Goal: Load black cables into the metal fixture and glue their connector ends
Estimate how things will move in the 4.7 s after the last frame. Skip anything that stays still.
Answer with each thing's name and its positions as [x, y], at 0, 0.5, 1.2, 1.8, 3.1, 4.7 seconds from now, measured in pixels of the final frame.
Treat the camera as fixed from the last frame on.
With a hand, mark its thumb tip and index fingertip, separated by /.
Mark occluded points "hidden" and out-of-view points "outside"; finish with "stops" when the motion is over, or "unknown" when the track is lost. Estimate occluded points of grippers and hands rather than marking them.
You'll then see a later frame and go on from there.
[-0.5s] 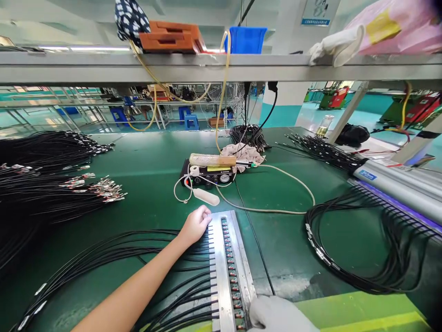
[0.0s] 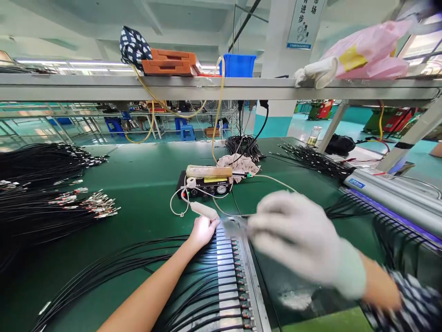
bundle of black cables: [142, 260] [142, 260] [131, 277] [141, 251] [134, 325] [136, 265]
left hand: [221, 219]/[217, 212] [220, 222]/[217, 218] [168, 267]/[166, 256] [172, 245]/[157, 253] outside [151, 273]/[147, 264]

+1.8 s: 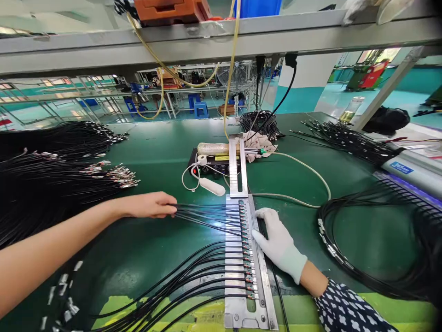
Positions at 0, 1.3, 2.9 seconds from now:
bundle of black cables: [145, 217] [150, 273] [148, 227]
left hand: [182, 214]/[170, 219] [165, 313]/[172, 278] [166, 235]/[163, 227]

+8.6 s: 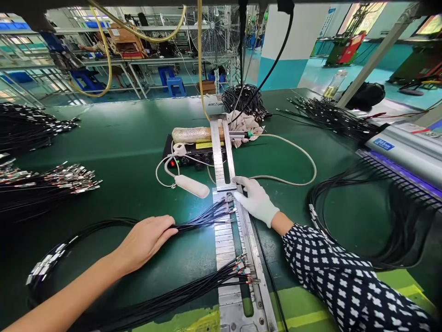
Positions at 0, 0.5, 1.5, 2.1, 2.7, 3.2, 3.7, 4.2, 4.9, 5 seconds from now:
left hand: [176, 228]/[169, 235] [176, 236]/[158, 249] [210, 204]/[219, 205] [209, 204]/[220, 202] [206, 215]/[216, 210] [204, 244]/[199, 253] [216, 212]/[219, 214] [207, 210]/[218, 209] [207, 222]/[216, 215] [207, 232]/[213, 225]
right hand: [237, 193]/[233, 179] [244, 201]/[241, 181] [253, 205]/[245, 197] [252, 205]/[244, 196] [252, 207]/[244, 201] [255, 213]/[247, 205] [255, 212]/[246, 204] [254, 213]/[246, 205] [254, 213]/[247, 208] [256, 216]/[249, 211]

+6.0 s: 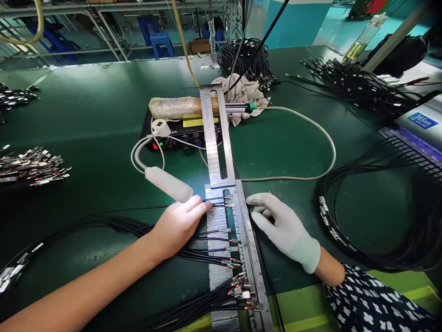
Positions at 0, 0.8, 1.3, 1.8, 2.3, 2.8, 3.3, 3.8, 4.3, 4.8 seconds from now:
left hand: [202, 209]/[211, 209] [205, 208]/[213, 209] [206, 207]/[213, 211] [205, 215]/[217, 209] [202, 237]/[209, 232] [196, 224]/[204, 225] [190, 217]/[209, 212] [193, 229]/[210, 217] [201, 230]/[204, 235] [204, 224]/[218, 224]

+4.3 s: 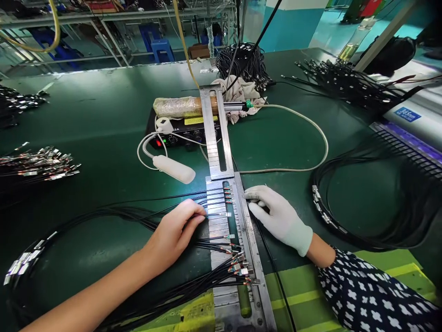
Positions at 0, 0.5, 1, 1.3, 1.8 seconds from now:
left hand: [203, 215]/[206, 220] [205, 210]/[218, 210] [202, 213]/[217, 208] [200, 222]/[215, 212] [204, 225]/[205, 228]

